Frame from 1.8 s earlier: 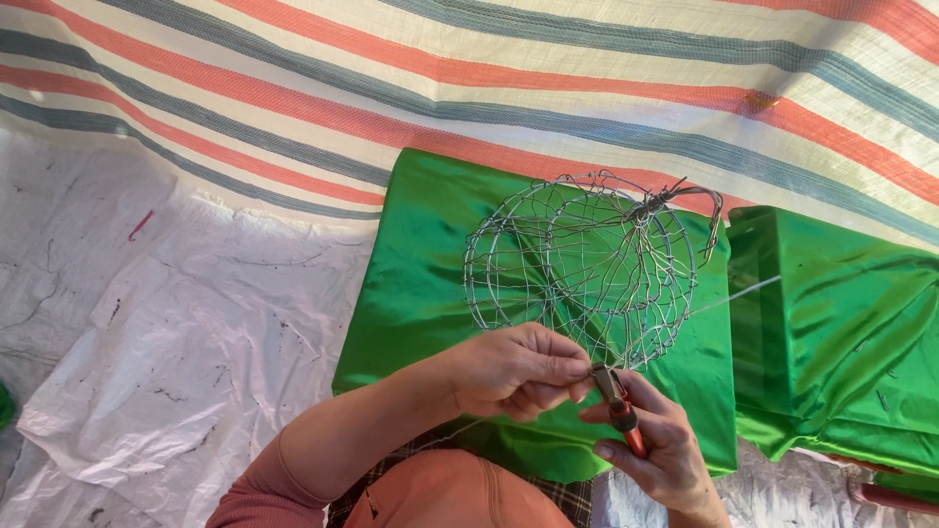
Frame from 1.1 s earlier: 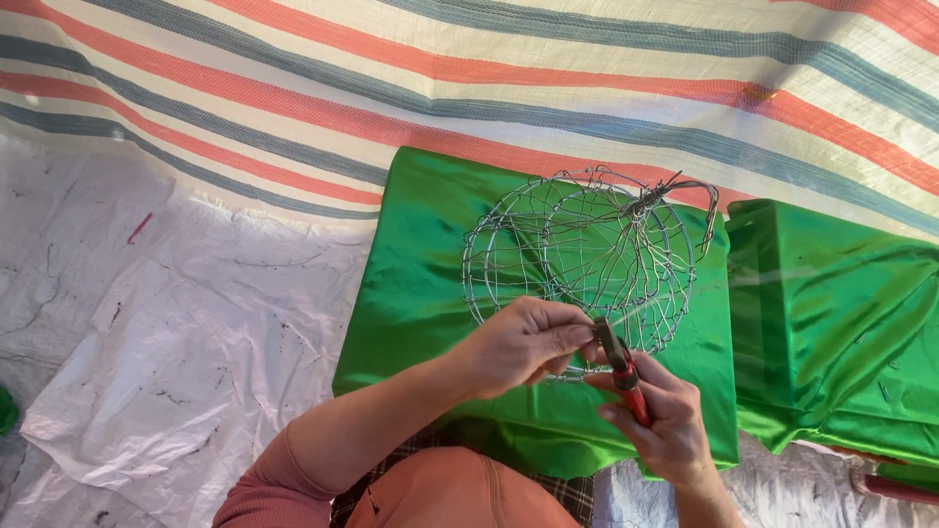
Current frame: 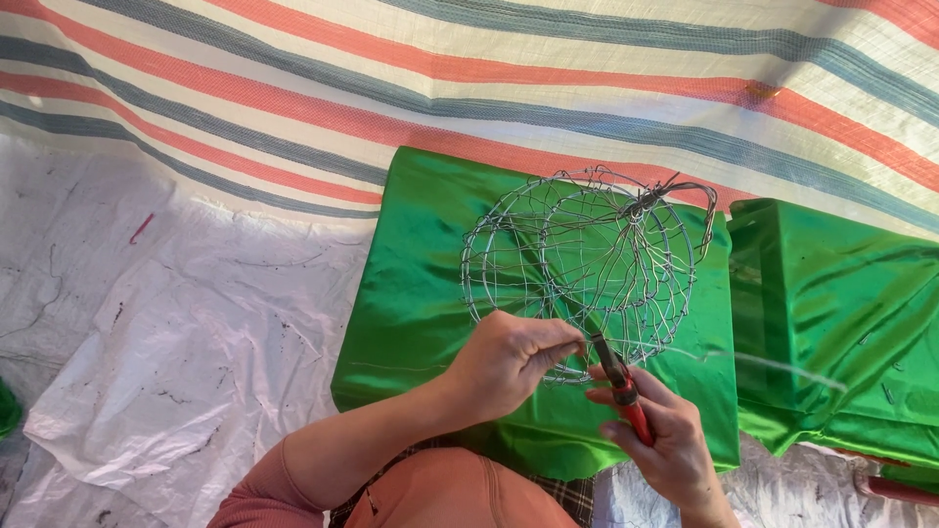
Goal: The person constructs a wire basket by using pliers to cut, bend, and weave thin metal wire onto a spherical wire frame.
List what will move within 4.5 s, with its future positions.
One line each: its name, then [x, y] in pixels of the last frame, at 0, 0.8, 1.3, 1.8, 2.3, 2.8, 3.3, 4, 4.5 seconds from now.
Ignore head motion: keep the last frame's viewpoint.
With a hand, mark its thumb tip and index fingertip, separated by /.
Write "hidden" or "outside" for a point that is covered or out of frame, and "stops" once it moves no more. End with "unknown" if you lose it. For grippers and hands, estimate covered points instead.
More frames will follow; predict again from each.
red-handled pliers: [622, 387] [625, 389] [609, 389] [605, 403] [612, 418] [602, 381] [598, 396] [591, 392] [584, 383]
thin metal wire strand: [572, 343] [562, 324] [539, 344] [552, 359] [546, 389] [541, 343] [527, 348] [521, 340] [505, 341]
left hand: [580, 353]/[591, 343] [565, 329]/[576, 323] [554, 352]/[563, 344] [567, 362]/[570, 388] [557, 400]/[558, 426] [560, 348]/[567, 350] [554, 354]/[564, 338] [557, 355]/[564, 337] [552, 344]/[550, 343]
right hand: [597, 424]/[590, 399] [598, 430]/[595, 384] [586, 439]/[567, 421] [576, 441]/[567, 410] [593, 453]/[614, 433] [582, 405]/[595, 389] [586, 451]/[564, 417] [572, 438]/[560, 410] [569, 427]/[567, 391]

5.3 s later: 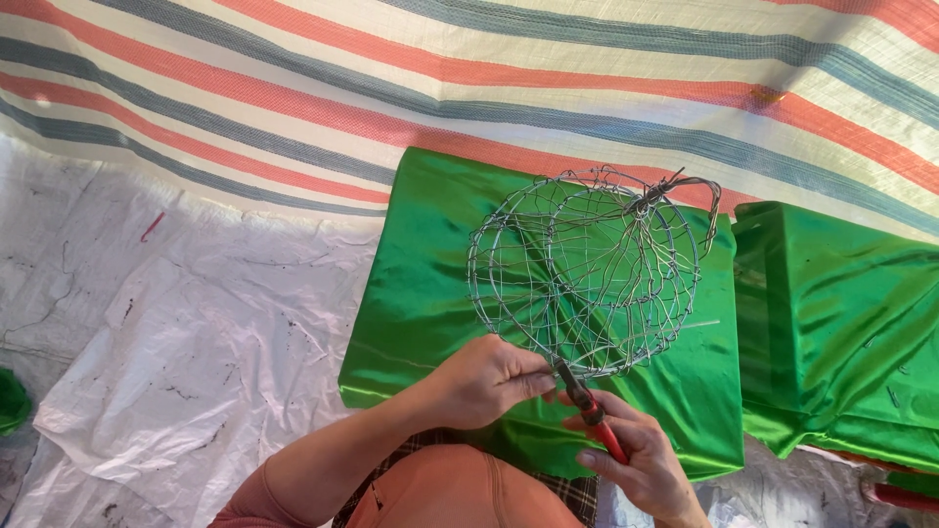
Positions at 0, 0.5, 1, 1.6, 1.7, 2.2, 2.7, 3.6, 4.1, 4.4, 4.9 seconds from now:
red-handled pliers: [590, 411] [581, 400] [582, 410] [576, 400] [576, 400] [597, 392] [585, 386] [573, 391] [569, 385] [573, 384] [575, 393]
thin metal wire strand: [514, 374] [507, 367] [505, 362] [503, 364] [504, 363] [512, 307] [509, 328] [504, 352] [461, 340] [457, 343] [458, 354]
left hand: [554, 385]/[554, 403] [546, 378]/[528, 388] [540, 366]/[550, 358] [551, 372]/[553, 363] [553, 367]/[540, 374] [526, 313]/[547, 298] [546, 330]/[541, 327] [536, 354]/[551, 367] [527, 341]/[541, 315] [525, 342]/[543, 314] [540, 354]/[552, 336]
right hand: [576, 455]/[562, 426] [569, 445]/[558, 414] [579, 463]/[553, 426] [561, 441]/[550, 423] [558, 437]/[553, 412] [584, 442]/[567, 402] [572, 437]/[557, 411] [550, 435]/[545, 422] [553, 434]/[538, 422] [552, 424]/[547, 417] [559, 435]/[548, 425]

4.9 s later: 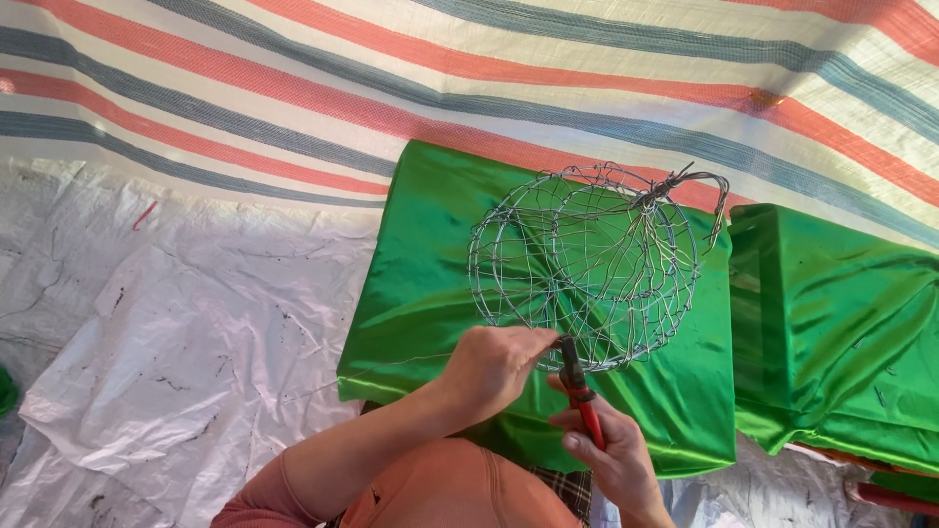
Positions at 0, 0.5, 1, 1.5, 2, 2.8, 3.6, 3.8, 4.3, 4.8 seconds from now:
red-handled pliers: [580, 393] [603, 392] [602, 404] [591, 410] [581, 411] [585, 406] [591, 413] [584, 417] [580, 423] [586, 414]
thin metal wire strand: [462, 352] [440, 352] [432, 342] [445, 334] [413, 318] [431, 354] [418, 359] [418, 348] [411, 332] [429, 364]
left hand: [546, 353]/[558, 335] [497, 341]/[521, 330] [489, 351]/[515, 352] [554, 371]/[556, 368] [540, 352]/[548, 339] [556, 375]/[557, 375] [549, 372]/[561, 365] [549, 377]/[555, 367] [534, 378]/[540, 376] [547, 367]/[549, 388]
right hand: [563, 434]/[551, 424] [592, 439]/[572, 418] [597, 455]/[578, 440] [604, 462]/[570, 442] [607, 463]/[568, 456] [565, 422]/[570, 401] [592, 465]/[560, 435] [586, 471]/[557, 447] [578, 475]/[558, 466] [566, 446]/[563, 426]

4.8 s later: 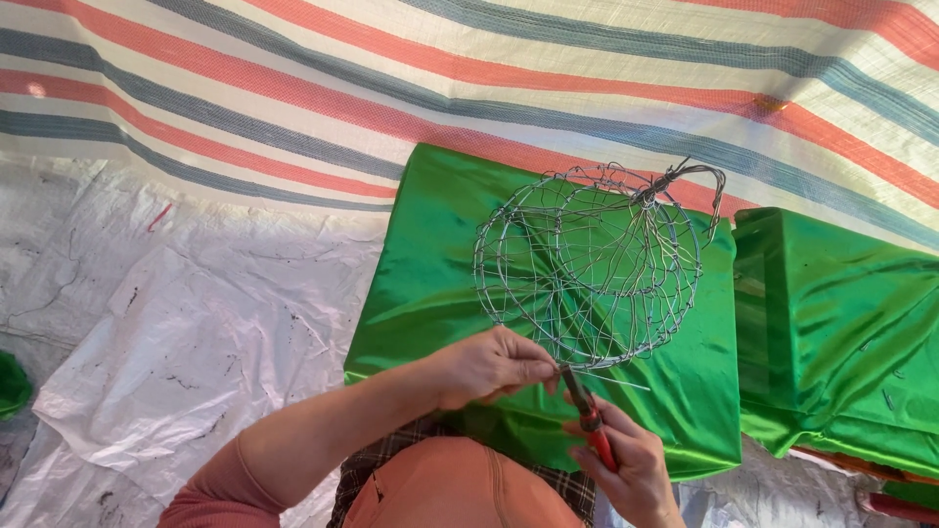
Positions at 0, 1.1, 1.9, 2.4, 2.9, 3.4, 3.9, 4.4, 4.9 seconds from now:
red-handled pliers: [588, 418] [580, 417] [586, 410] [581, 416] [582, 416] [578, 413] [578, 417] [575, 415] [567, 416]
thin metal wire strand: [433, 367] [426, 378] [425, 371] [425, 384] [448, 395] [422, 380] [402, 354] [434, 393] [449, 407]
left hand: [548, 369]/[551, 390] [538, 379]/[541, 400] [530, 377]/[540, 366] [525, 378]/[533, 393] [528, 383]/[541, 390] [516, 362]/[524, 355] [513, 359]/[521, 347] [540, 372]/[523, 384] [537, 379]/[544, 385]
right hand: [568, 450]/[566, 430] [580, 470]/[555, 445] [583, 462]/[558, 440] [582, 465]/[557, 449] [564, 455]/[559, 451] [576, 463]/[550, 440] [582, 467]/[556, 451] [564, 447]/[564, 424] [545, 441]/[550, 421]

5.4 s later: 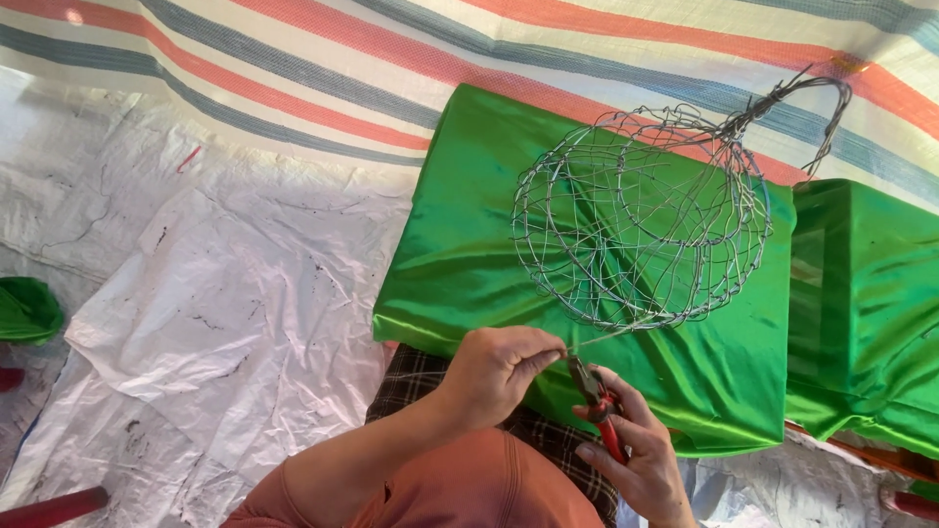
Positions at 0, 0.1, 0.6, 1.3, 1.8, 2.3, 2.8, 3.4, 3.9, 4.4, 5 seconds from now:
red-handled pliers: [600, 408] [597, 411] [604, 424] [700, 407] [710, 346] [715, 301] stops
thin metal wire strand: [462, 374] [460, 377] [477, 394] [431, 333] [458, 335] [518, 395] [533, 403] [527, 427] [515, 425] [508, 424] [472, 425]
left hand: [561, 358]/[569, 352] [559, 365]/[566, 363] [565, 394]/[577, 404] [504, 330]/[519, 322] [531, 343]/[553, 343] [586, 394]/[596, 399] [600, 409]/[609, 403] [592, 421]/[603, 414] [592, 429]/[599, 420] [588, 431]/[590, 428] [592, 448]/[596, 454]
right hand: [575, 447]/[574, 413] [570, 443]/[573, 405] [577, 456]/[578, 429] [672, 437]/[680, 419] [683, 363]/[710, 364] [670, 410]/[638, 393] [670, 421]/[636, 407] [666, 394]/[630, 396] [673, 432]/[643, 413] [621, 440]/[639, 437] [642, 446]/[642, 445]

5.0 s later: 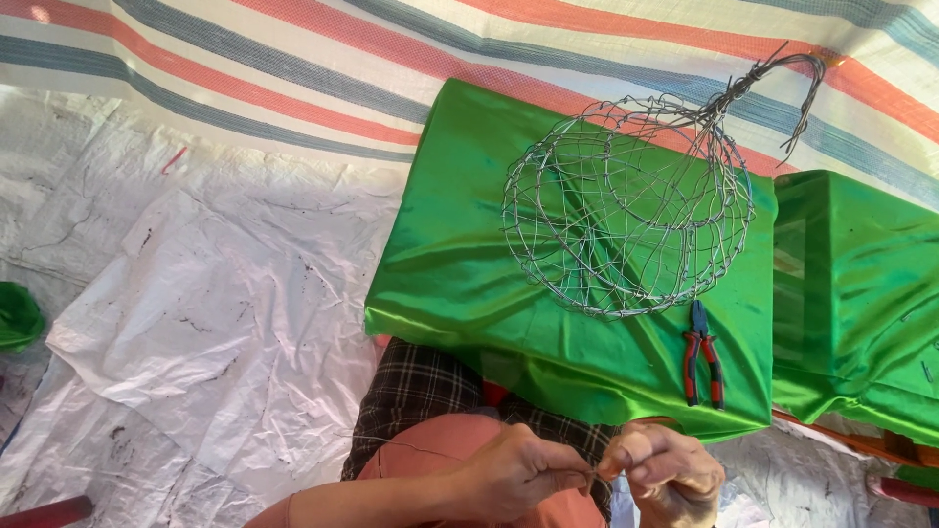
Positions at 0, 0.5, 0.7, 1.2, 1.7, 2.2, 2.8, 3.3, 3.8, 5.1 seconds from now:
thin metal wire strand: [462, 459] [468, 461] [511, 459] [563, 426] [656, 390] [642, 366] [661, 375] [654, 375] [637, 365] [636, 382]
round wire basket frame with hook: [629, 207] [629, 207] [629, 207] [629, 207] [629, 207] [629, 207] [629, 207] [629, 207] [644, 202] [708, 185]
left hand: [585, 479]/[589, 485] [579, 474]/[586, 476] [567, 463]/[577, 458] [564, 431]/[568, 439] [517, 406]/[524, 411] [498, 395]/[504, 404] [507, 399]/[514, 403] [534, 312]/[539, 284] [548, 287]/[546, 281] [579, 277]/[615, 218]
right hand: [636, 483]/[636, 480] [657, 471]/[643, 462] [728, 441]/[713, 442] [582, 431]/[590, 426] [762, 382]/[780, 373] [717, 358]/[698, 339] [642, 375]/[625, 366] [693, 342]/[692, 331] [612, 357]/[618, 341] [635, 269]/[638, 274]

